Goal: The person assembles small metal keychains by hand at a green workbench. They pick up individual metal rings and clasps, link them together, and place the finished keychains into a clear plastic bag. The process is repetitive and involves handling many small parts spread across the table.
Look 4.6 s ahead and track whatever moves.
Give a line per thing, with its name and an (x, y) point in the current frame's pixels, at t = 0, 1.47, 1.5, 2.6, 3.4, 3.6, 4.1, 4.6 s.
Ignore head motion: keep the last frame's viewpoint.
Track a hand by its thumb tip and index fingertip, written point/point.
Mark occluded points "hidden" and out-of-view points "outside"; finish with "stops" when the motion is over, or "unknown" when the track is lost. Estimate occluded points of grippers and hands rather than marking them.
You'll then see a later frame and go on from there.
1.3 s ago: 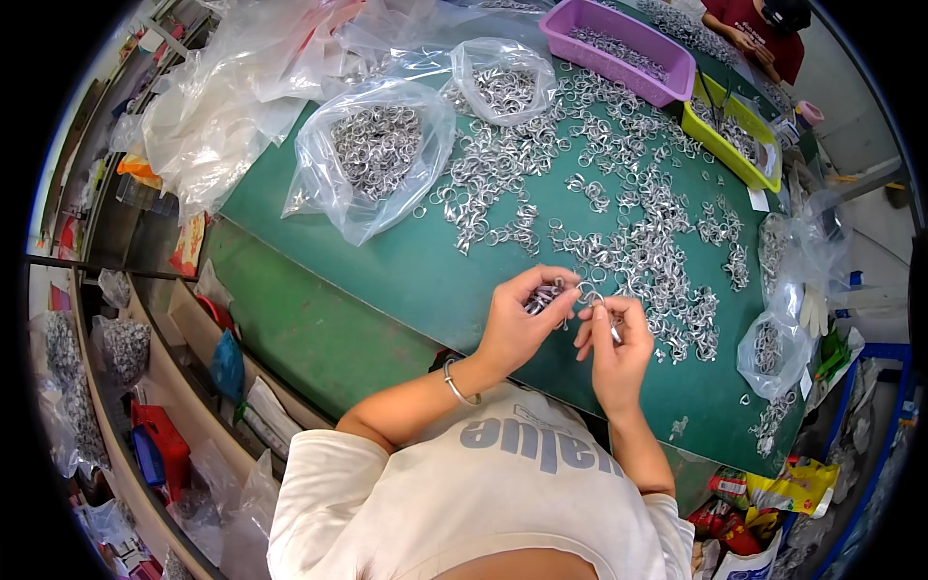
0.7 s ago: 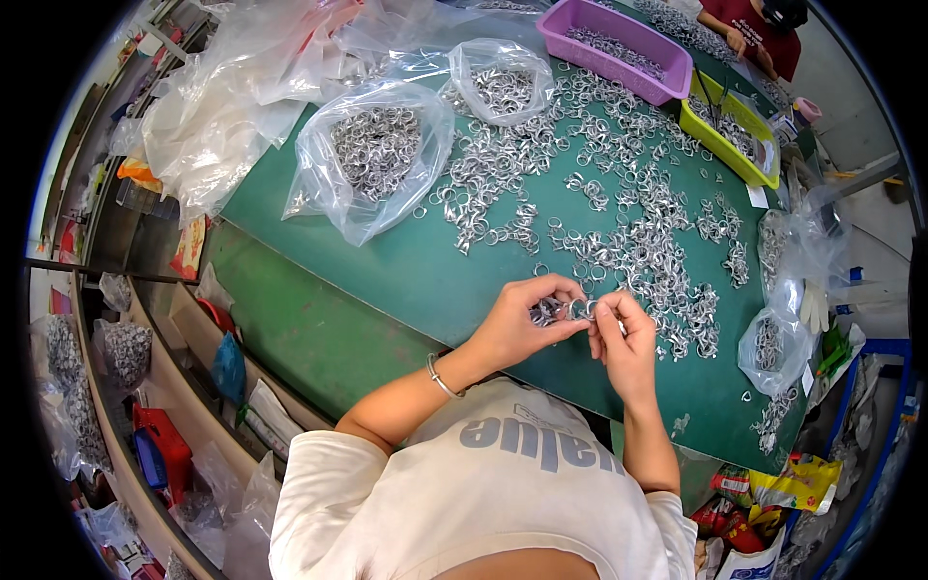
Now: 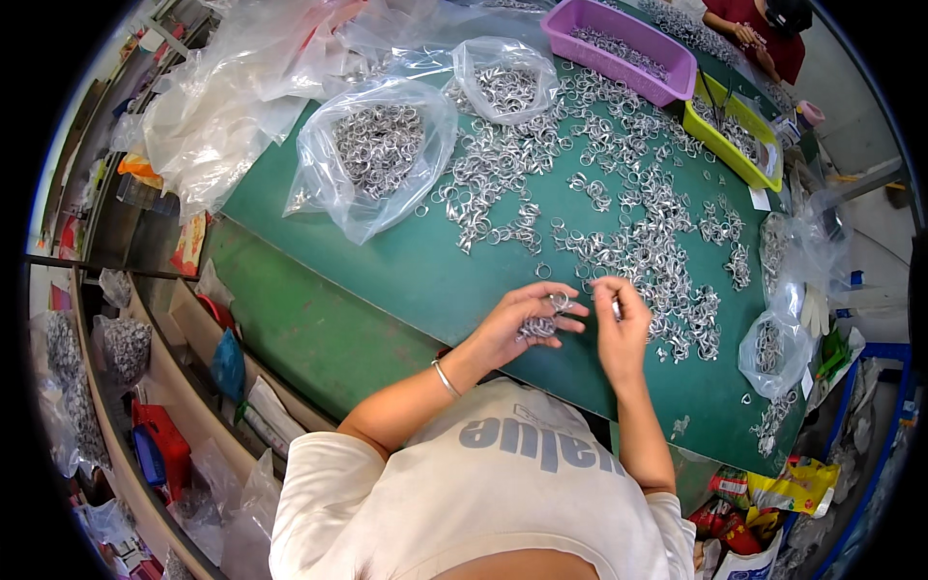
handful of silver metal rings: (541, 322) (529, 308) (529, 310) (527, 309) (509, 323) (481, 301) (489, 292) (501, 287)
few silver metal rings: (613, 306) (586, 210) (591, 211) hidden hidden hidden hidden hidden
left hand: (552, 289)/(574, 294) (533, 277)/(551, 281) (532, 276)/(550, 281) (525, 278)/(537, 283) (509, 292)/(529, 289) (466, 271)/(481, 260) (475, 259)/(496, 256) (495, 248)/(512, 250)
right hand: (596, 288)/(594, 281) (580, 213)/(583, 196) (580, 217)/(582, 203) (519, 229)/(518, 182) (519, 212)/(515, 198) (468, 234)/(469, 222) (533, 206)/(540, 201) (515, 267)/(516, 255)

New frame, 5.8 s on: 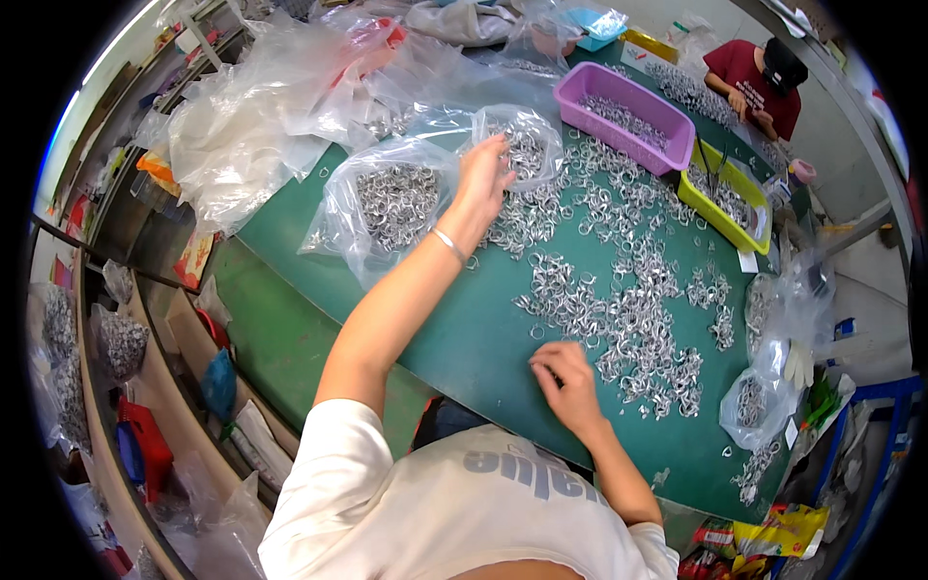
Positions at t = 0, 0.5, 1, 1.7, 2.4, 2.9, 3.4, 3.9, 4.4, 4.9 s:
heap of loose silver rings: hidden hidden hidden hidden (621, 208) (597, 248) (568, 341) hidden hidden hidden
small bunch of linked silver rings: hidden hidden hidden hidden hidden hidden hidden hidden (552, 346) (536, 330)
left hand: (508, 142)/(504, 138) (560, 351)/(584, 297) (521, 283)/(534, 276) (520, 264)/(535, 251) (608, 199)/(607, 169) (588, 262)/(597, 232) (533, 352)/(551, 322) (492, 277)/(509, 257) (537, 354)/(552, 342) (537, 338)/(552, 322)
right hand: (538, 369)/(540, 360) (598, 388)/(653, 345) (655, 346)/(675, 318) (663, 344)/(664, 328) (638, 216)/(648, 189) (592, 261)/(607, 232) (590, 376)/(598, 343) (691, 363)/(694, 340) (594, 377)/(600, 362) (597, 369)/(599, 351)

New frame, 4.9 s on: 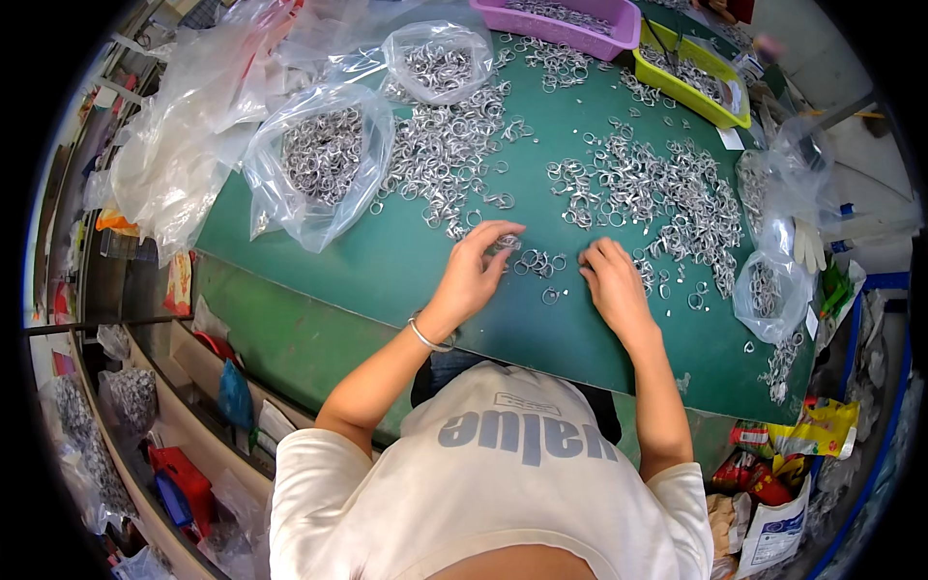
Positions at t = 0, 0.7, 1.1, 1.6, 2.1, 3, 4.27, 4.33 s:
small bunch of linked silver rings: (506, 245) (505, 281) (497, 273) (522, 271) (533, 282) (543, 284) (511, 264) (512, 264)
left hand: (509, 253)/(520, 232) (504, 289)/(517, 264) (504, 283)/(511, 259) (514, 272)/(514, 259) (534, 300)/(541, 265) (539, 290)/(538, 264) (508, 267)/(517, 250) (509, 270)/(520, 250)
right hand: (586, 275)/(584, 255) (593, 301)/(591, 285) (587, 308)/(587, 283) (533, 287)/(531, 266) (545, 280)/(541, 270) (558, 289)/(554, 280) (580, 270)/(571, 260) (578, 271)/(569, 259)

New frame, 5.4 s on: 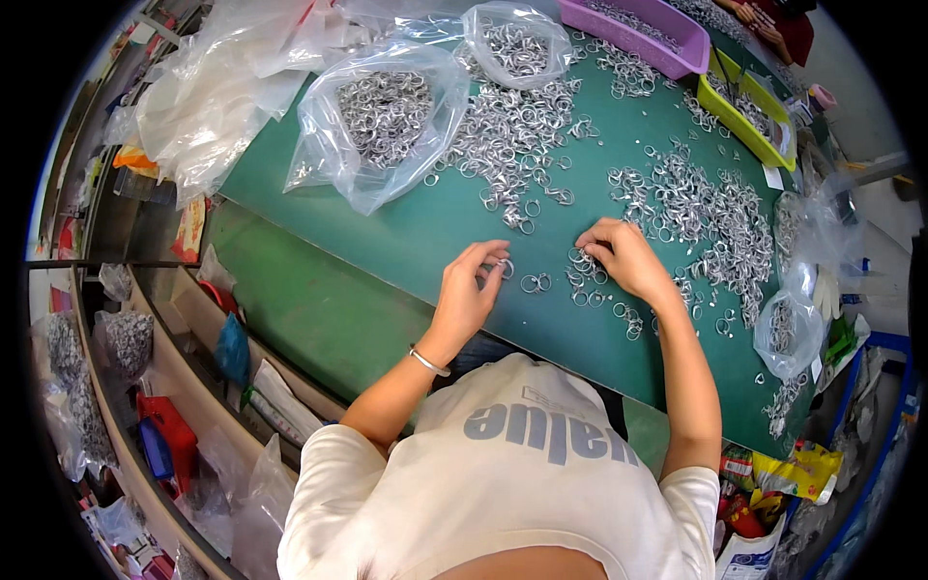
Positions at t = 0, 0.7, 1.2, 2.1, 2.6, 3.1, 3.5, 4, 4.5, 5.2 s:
small handful of silver rings: hidden hidden hidden hidden hidden hidden hidden (688, 246) (662, 245) (657, 282)
left hand: (500, 267)/(505, 244) (477, 238)/(496, 217) (575, 299)/(600, 263) (615, 219)/(632, 197) (575, 193)/(591, 179) (601, 220)/(615, 200) (607, 235)/(615, 225) (587, 226)/(597, 212) (601, 248)/(616, 235) (609, 260)/(611, 253)
right hand: (589, 243)/(581, 236) (665, 322)/(680, 298) (661, 329)/(669, 306) (630, 231)/(649, 207) (683, 239)/(679, 233) (637, 226)/(642, 212) (667, 223)/(663, 208) (692, 246)/(685, 233) (652, 251)/(659, 237) (647, 282)/(651, 279)

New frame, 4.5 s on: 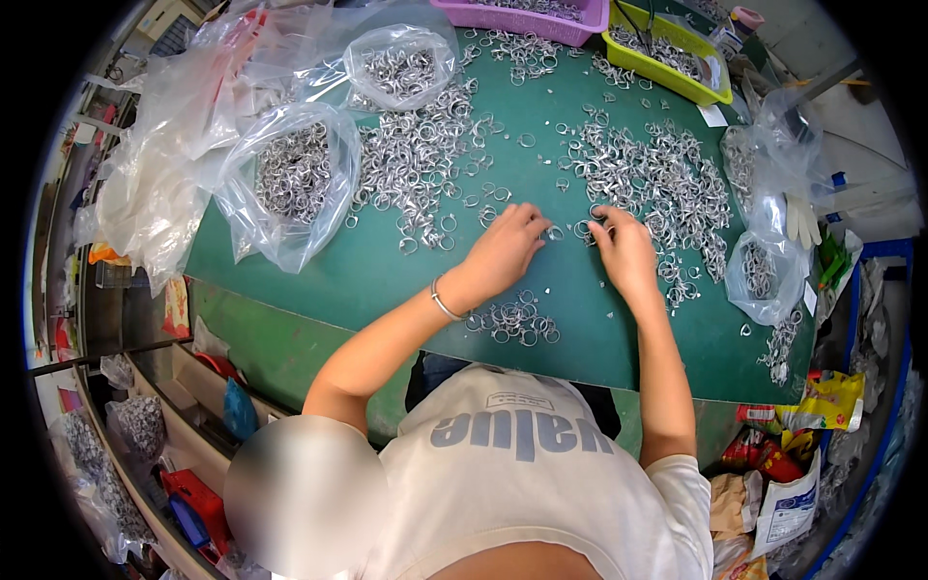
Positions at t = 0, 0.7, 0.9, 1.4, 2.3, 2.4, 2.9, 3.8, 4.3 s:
small handful of silver rings: (600, 220) (601, 260) (561, 294) (604, 275) (554, 284) (550, 281) hidden hidden hidden
left hand: (534, 241)/(546, 224) (543, 252)/(544, 244) (534, 249)/(533, 246) (548, 190)/(549, 195) (546, 254)/(573, 264) (542, 254)/(569, 262) (434, 115)/(442, 111) (478, 221)/(487, 190) (493, 224)/(501, 201)
right hand: (591, 229)/(596, 213) (590, 263)/(595, 259) (559, 296)/(565, 288) (584, 273)/(585, 260) (561, 297)/(554, 268) (560, 301)/(553, 272) (585, 284)/(578, 273) (521, 216)/(509, 187) (514, 175)/(525, 139)

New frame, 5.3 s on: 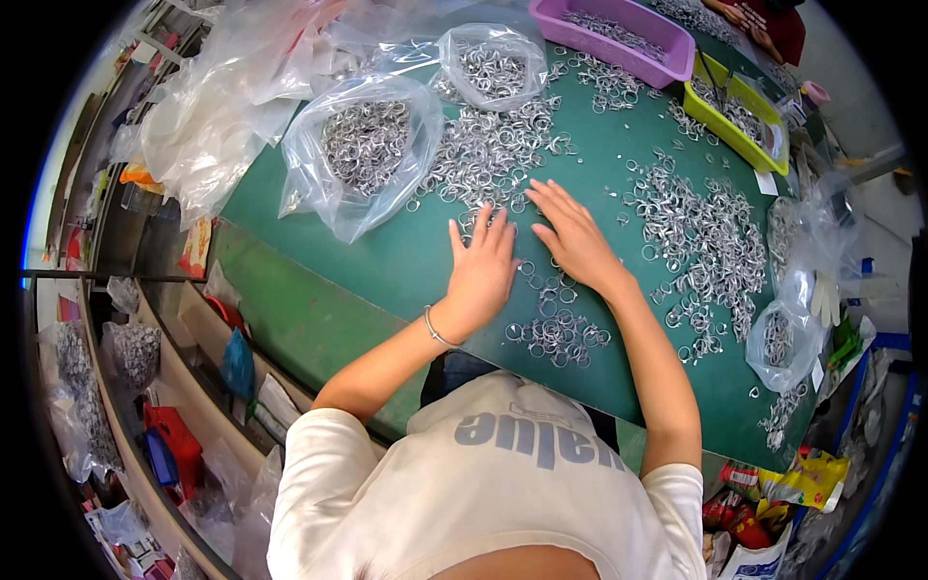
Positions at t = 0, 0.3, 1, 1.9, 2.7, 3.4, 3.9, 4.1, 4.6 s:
tangled cluster of silver rings: hidden (500, 248) (493, 251) (507, 237) (515, 253) (514, 264) (522, 278) (523, 286) (526, 294)
left hand: (509, 261)/(514, 234) (493, 279)/(490, 246) (488, 268)/(482, 254) (485, 231)/(501, 227) (512, 280)/(515, 234) (513, 282)/(506, 238) (509, 292)/(513, 263) (510, 297)/(516, 273) (509, 295)/(518, 281)
right hand: (539, 227)/(531, 197) (539, 259)/(533, 236) (509, 247)/(502, 234) (533, 224)/(528, 220) (542, 259)/(537, 250) (545, 268)/(542, 260) (545, 285)/(542, 277) (543, 287)/(538, 281) (549, 292)/(541, 284)

